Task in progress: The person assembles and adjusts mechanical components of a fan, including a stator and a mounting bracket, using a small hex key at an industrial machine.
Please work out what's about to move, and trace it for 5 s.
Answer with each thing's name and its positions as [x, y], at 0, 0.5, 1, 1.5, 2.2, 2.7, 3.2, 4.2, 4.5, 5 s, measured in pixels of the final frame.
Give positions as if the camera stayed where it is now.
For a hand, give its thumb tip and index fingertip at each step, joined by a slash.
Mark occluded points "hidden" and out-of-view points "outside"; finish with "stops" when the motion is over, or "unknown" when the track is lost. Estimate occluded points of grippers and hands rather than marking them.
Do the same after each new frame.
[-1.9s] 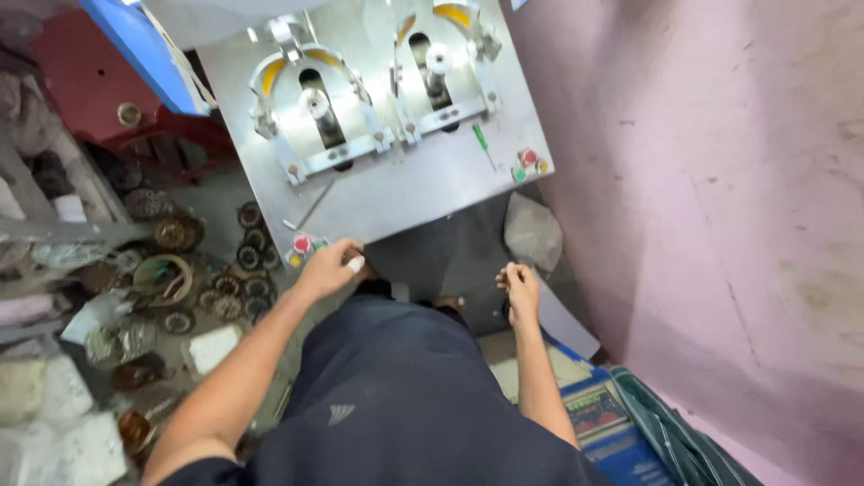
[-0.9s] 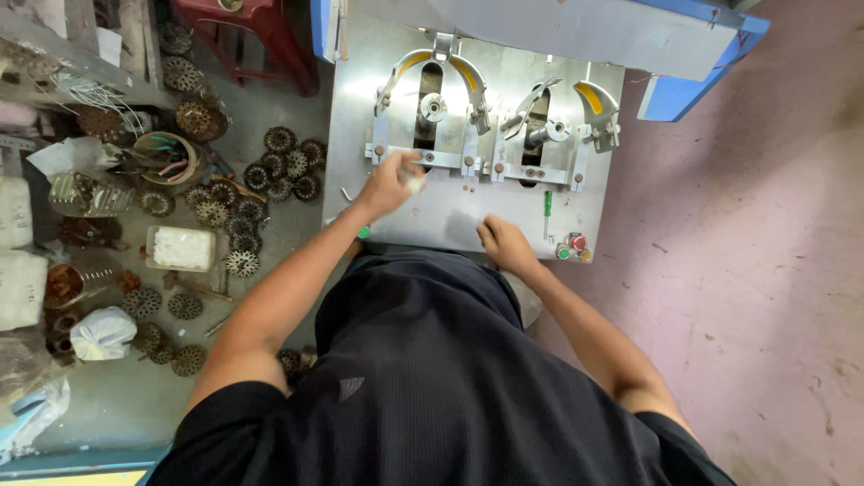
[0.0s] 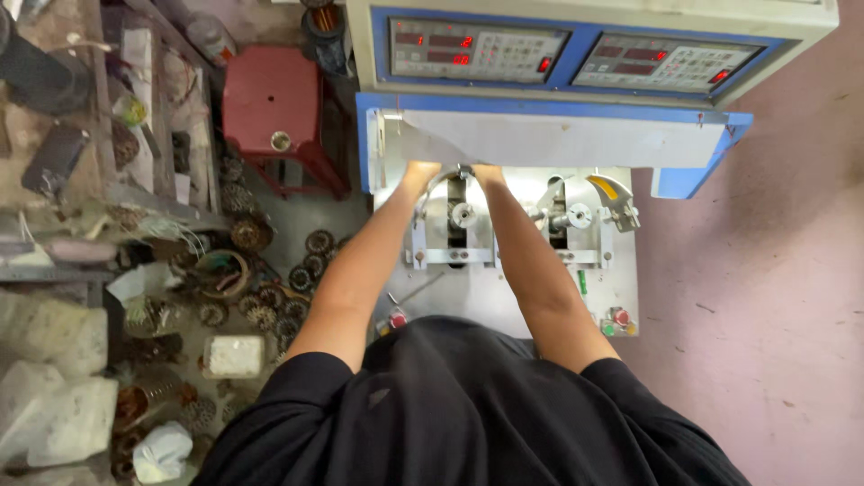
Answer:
right hand: [454, 139]/[467, 128] [451, 145]/[464, 138] [454, 151]/[465, 146] [455, 142]/[465, 137] [457, 145]/[466, 142] [460, 145]/[468, 143] [459, 146]/[465, 144] [456, 145]/[461, 146] [455, 145]/[460, 147] [456, 150]/[460, 153]

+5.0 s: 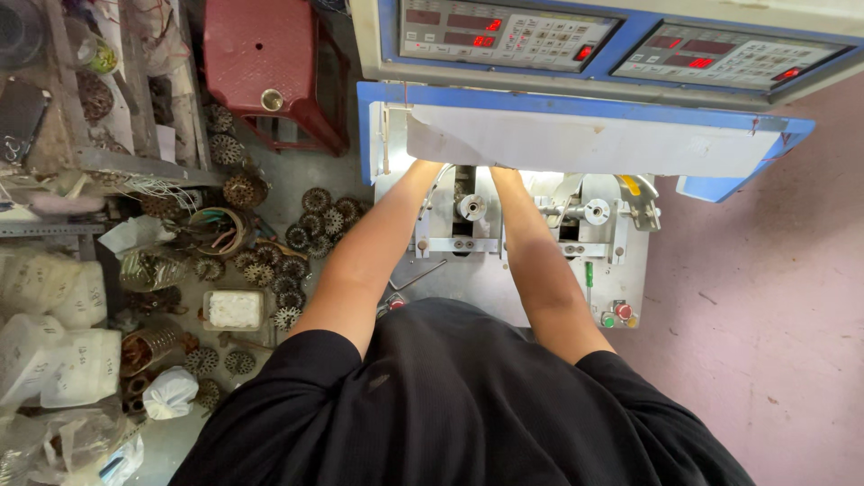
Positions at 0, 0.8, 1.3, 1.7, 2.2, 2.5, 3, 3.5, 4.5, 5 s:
round metal mounting bracket: hidden hidden hidden hidden hidden hidden hidden [481, 171] [489, 301] [488, 299]
small hex key: hidden hidden [413, 274] [394, 272] [504, 292] [550, 312] stops
left hand: [473, 109]/[471, 101] [448, 121]/[444, 111] [398, 274]/[395, 271] [400, 277]/[389, 252] [401, 263]/[393, 245] [422, 178]/[427, 172] [461, 119]/[465, 117] [461, 122]/[462, 120] [495, 305]/[474, 301] [480, 308]/[476, 282]
right hand: [470, 115]/[474, 119] [489, 135]/[491, 141] [410, 271]/[411, 267] [403, 266]/[398, 254] [518, 291]/[513, 283] [528, 230]/[529, 226] [470, 134]/[474, 130] [477, 141]/[485, 134] [496, 285]/[479, 307] [535, 283]/[542, 284]

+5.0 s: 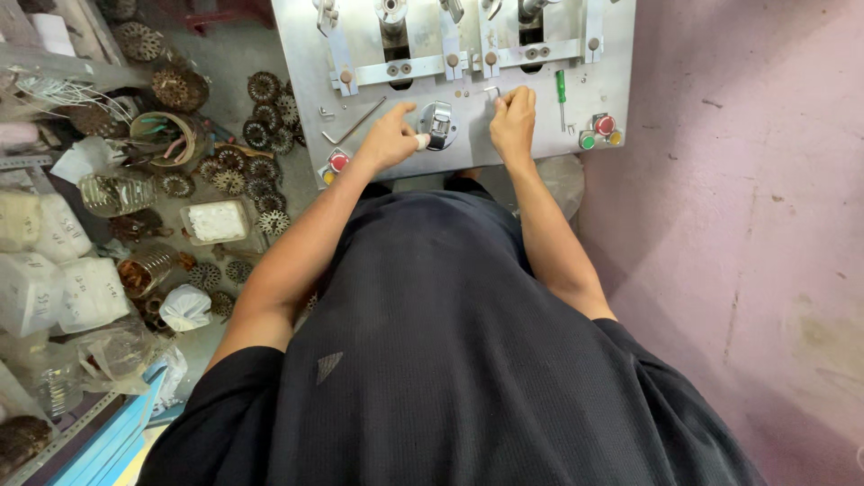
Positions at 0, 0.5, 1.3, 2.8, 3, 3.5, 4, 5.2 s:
round metal mounting bracket: [437, 126] [441, 131] [447, 138] [455, 134] [451, 128] [451, 131] [452, 133] [450, 122]
small hex key: [494, 92] [449, 134] [450, 131] [468, 144] [465, 137] [468, 125] [470, 120] [482, 103]
left hand: [427, 136]/[421, 109] [443, 157]/[442, 105] [448, 154]/[455, 123] [462, 151]/[460, 109] [458, 149]/[463, 105] [460, 149]/[454, 105] [461, 147]/[457, 107] [454, 148]/[463, 102]
right hand: [495, 101]/[504, 100] [464, 139]/[462, 124] [468, 134]/[461, 127] [474, 145]/[467, 129] [476, 146]/[467, 131] [474, 140]/[468, 127] [475, 145]/[466, 130] [497, 113]/[498, 106]

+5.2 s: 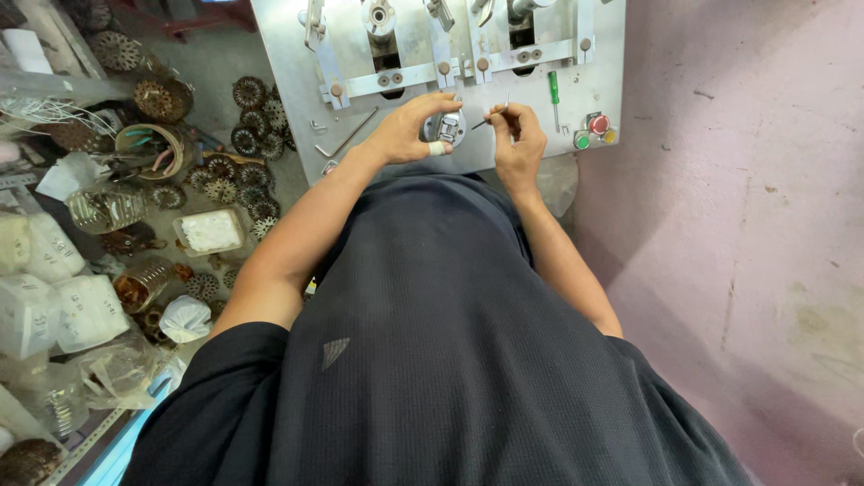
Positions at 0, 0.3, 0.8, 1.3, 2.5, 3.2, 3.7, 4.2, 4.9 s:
small hex key: [483, 121] [471, 128] [465, 123] [465, 114] [490, 112] [462, 105] [487, 119] [467, 131] [473, 123]
right hand: [493, 117]/[494, 111] [480, 124]/[481, 120] [460, 126]/[477, 117] [450, 121]/[462, 101] [487, 104]/[497, 99] [466, 119]/[474, 105] [488, 113]/[497, 102] [473, 130]/[468, 122] [479, 120]/[477, 111]

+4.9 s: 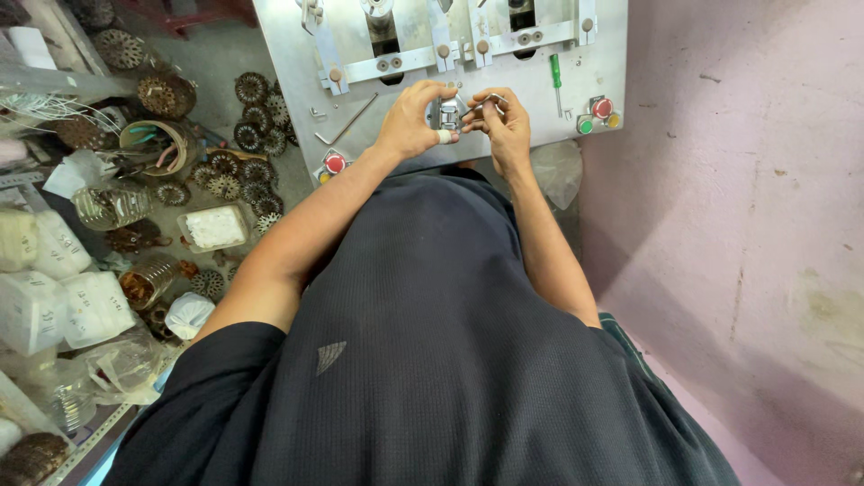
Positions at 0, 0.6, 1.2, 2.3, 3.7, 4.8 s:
round metal mounting bracket: [448, 115] [455, 124] [461, 128] [470, 107] [475, 117] [475, 117]
small hex key: [477, 107] [517, 109] [484, 125] [498, 98] [507, 106] [501, 112]
left hand: [455, 139]/[451, 92] [452, 136]/[453, 104] [464, 152]/[458, 108] [474, 132]/[465, 89] [461, 138]/[489, 95] [473, 139]/[486, 97]
right hand: [483, 104]/[480, 95] [513, 101]/[523, 103] [483, 115]/[492, 123] [494, 104]/[494, 90] [503, 106]/[504, 101] [499, 110]/[502, 110]

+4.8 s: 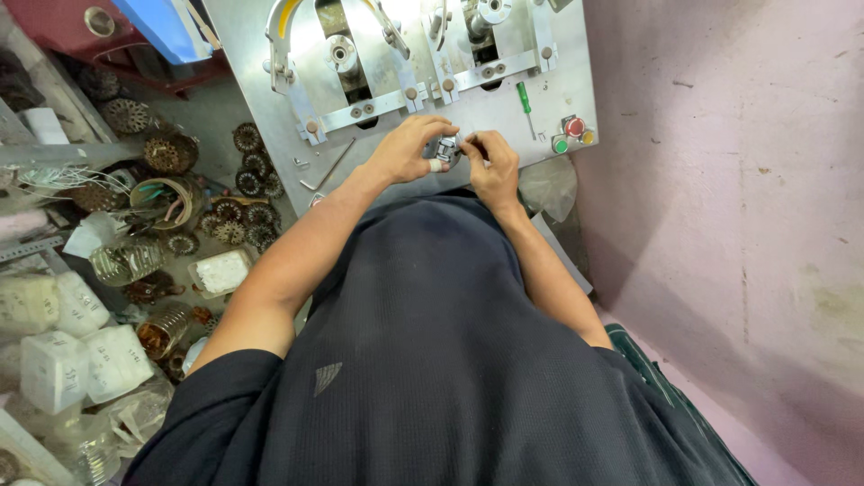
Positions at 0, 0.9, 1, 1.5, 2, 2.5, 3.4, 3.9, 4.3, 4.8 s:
small hex key: [466, 144] [476, 146] [479, 143] [491, 136] [493, 120] [495, 108] stops
left hand: [447, 170]/[455, 130] [447, 169]/[451, 129] [447, 166]/[445, 124] [422, 153]/[419, 133] [430, 158]/[426, 131] [431, 154]/[431, 128] [416, 146]/[413, 139] [379, 162]/[373, 156] [411, 166]/[392, 133] [448, 158]/[450, 111]
right hand: [467, 141]/[470, 141] [464, 149]/[468, 143] [465, 148]/[465, 139] [488, 137]/[488, 134] [489, 132]/[495, 131] [457, 152]/[465, 137] [452, 157]/[460, 141] [475, 125]/[473, 114] [474, 116]/[475, 106] [476, 139]/[477, 128]

